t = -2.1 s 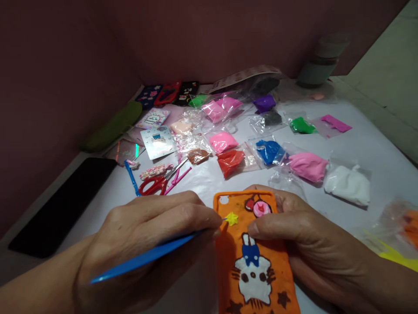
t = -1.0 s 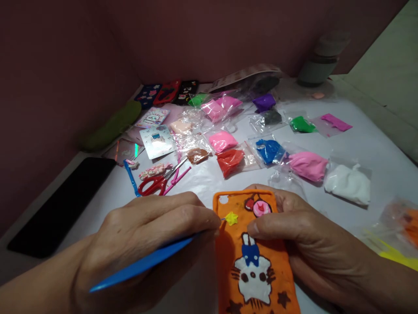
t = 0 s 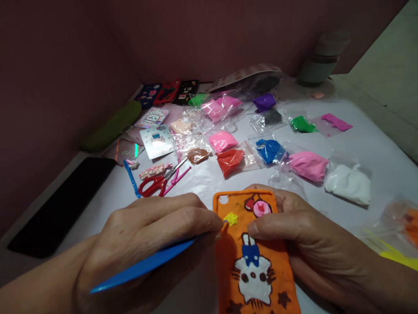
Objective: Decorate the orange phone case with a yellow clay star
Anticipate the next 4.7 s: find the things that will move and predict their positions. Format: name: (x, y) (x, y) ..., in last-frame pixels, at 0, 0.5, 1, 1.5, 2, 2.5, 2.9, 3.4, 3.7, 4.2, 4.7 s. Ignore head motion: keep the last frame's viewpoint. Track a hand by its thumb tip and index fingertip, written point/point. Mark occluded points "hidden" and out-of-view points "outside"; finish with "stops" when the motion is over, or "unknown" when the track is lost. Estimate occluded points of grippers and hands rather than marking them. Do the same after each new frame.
blue sculpting tool: (159, 257) (158, 259) (161, 254) (167, 261) (181, 282) (181, 281) (179, 281) (183, 283) (181, 282) stops
left hand: (210, 235)/(222, 239) (205, 236)/(221, 241) (198, 232)/(220, 239) (197, 239)/(226, 240) (209, 246)/(226, 244) (213, 245)/(222, 244) (213, 241)/(224, 241) (212, 250)/(223, 244) (209, 249)/(222, 245) (211, 246)/(224, 243) (212, 243)/(224, 243)
right hand: (250, 244)/(225, 192) (249, 242)/(225, 191) (249, 239)/(225, 190) (253, 245)/(230, 191) (254, 243)/(229, 190) (257, 248)/(234, 196) (255, 245)/(234, 192) (253, 244)/(232, 195) (252, 241)/(234, 194) (251, 238)/(231, 192) (252, 242)/(232, 191)

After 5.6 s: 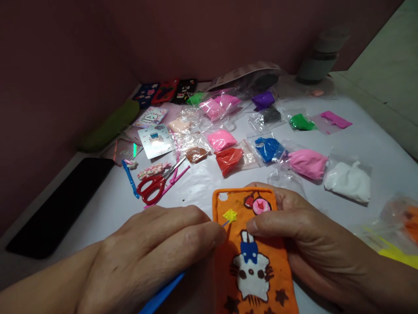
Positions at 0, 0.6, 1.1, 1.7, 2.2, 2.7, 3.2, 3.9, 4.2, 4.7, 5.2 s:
orange phone case with cat design: (251, 256) (252, 255) (252, 255) (252, 255) (251, 256) (251, 255) (250, 255) (233, 251) (230, 252) stops
blue sculpting tool: (176, 280) (176, 280) (177, 279) (177, 280) (177, 279) (180, 283) (175, 281) (166, 206) (174, 214) (178, 225) (177, 221)
left hand: (208, 241)/(223, 242) (205, 238)/(222, 244) (210, 242)/(226, 244) (210, 248)/(225, 248) (211, 243)/(227, 244) (214, 248)/(225, 240) (206, 238)/(225, 240) (196, 211)/(216, 212) (202, 214)/(219, 215) (201, 218)/(223, 226) (199, 218)/(221, 224)
right hand: (253, 243)/(229, 189) (255, 245)/(229, 190) (256, 243)/(232, 189) (254, 244)/(232, 191) (250, 240)/(231, 192) (251, 242)/(234, 193) (247, 235)/(229, 188) (241, 222)/(227, 169) (246, 226)/(232, 176) (245, 228)/(233, 184) (242, 225)/(230, 182)

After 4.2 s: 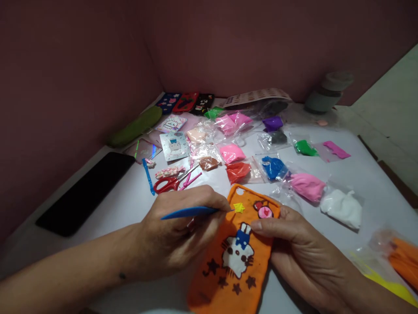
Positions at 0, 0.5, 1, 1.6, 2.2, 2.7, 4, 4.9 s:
orange phone case with cat design: (238, 249) (238, 250) (238, 251) (239, 252) (240, 253) (240, 253) (245, 257) (246, 259)
blue sculpting tool: (197, 211) (199, 220) (199, 217) (199, 214) (199, 207) (198, 206) (192, 209) (194, 224)
left hand: (219, 214)/(232, 217) (218, 218)/(234, 227) (216, 217)/(232, 225) (218, 216)/(234, 224) (220, 211)/(232, 218) (219, 212)/(229, 218) (216, 214)/(229, 224) (210, 225)/(226, 229)
right hand: (253, 229)/(243, 187) (252, 231)/(243, 195) (249, 228)/(241, 192) (250, 230)/(246, 197) (250, 226)/(243, 192) (250, 228)/(243, 191) (252, 231)/(246, 196) (249, 226)/(243, 195)

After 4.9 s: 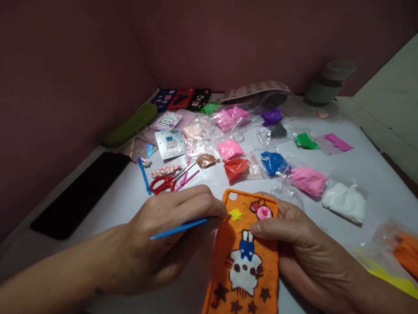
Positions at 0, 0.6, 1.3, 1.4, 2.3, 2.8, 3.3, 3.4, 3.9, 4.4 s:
blue sculpting tool: (189, 225) (188, 221) (187, 223) (188, 223) (187, 227) (186, 237) (186, 235) (187, 234) (183, 232) (186, 236)
right hand: (247, 226)/(241, 192) (250, 230)/(242, 200) (252, 233)/(244, 200) (253, 233)/(245, 200) (254, 234)/(247, 202) (253, 233)/(244, 193) (257, 234)/(248, 200) (256, 234)/(247, 199) (255, 233)/(247, 197) (252, 228)/(247, 198)

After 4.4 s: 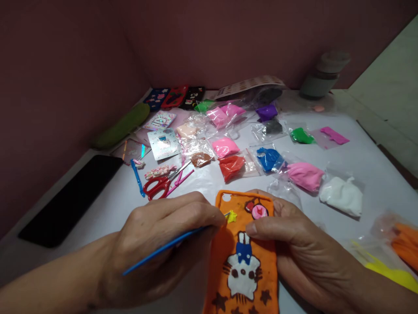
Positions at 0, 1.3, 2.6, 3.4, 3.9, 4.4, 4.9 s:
orange phone case with cat design: (243, 262) (244, 263) (244, 263) (244, 264) (244, 264) (250, 274) (250, 276)
blue sculpting tool: (176, 240) (177, 234) (172, 237) (175, 233) (176, 245) (185, 193) (185, 206)
left hand: (205, 229)/(222, 234) (204, 225)/(222, 229) (199, 228)/(221, 232) (199, 226)/(219, 229) (205, 222)/(229, 229) (212, 212)/(212, 228) (210, 217)/(218, 233)
right hand: (245, 229)/(241, 197) (249, 237)/(241, 200) (250, 239)/(240, 195) (249, 242)/(235, 193) (247, 240)/(234, 195) (240, 248)/(220, 215) (239, 252)/(218, 218)

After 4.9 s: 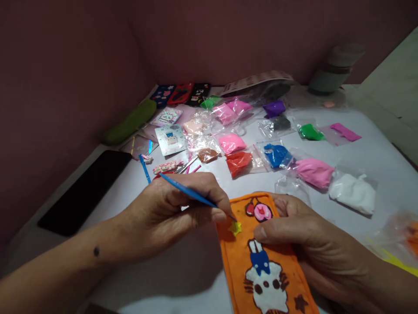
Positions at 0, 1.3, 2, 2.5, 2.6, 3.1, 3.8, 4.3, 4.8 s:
blue sculpting tool: (196, 196) (196, 198) (195, 198) (195, 193) (195, 193) (197, 182) (197, 201) stops
left hand: (220, 208)/(229, 223) (217, 208)/(229, 224) (218, 211)/(226, 226) (221, 208)/(226, 220) (220, 207)/(226, 219) (222, 202)/(222, 212) (220, 215)/(231, 223) (221, 215)/(232, 223) (219, 212)/(226, 222)
right hand: (250, 241)/(228, 209) (258, 245)/(228, 206) (256, 245)/(226, 204) (253, 242)/(233, 209) (252, 240)/(233, 210) (251, 238)/(234, 212) (250, 240)/(225, 207) (249, 236)/(226, 206) (247, 232)/(225, 205)

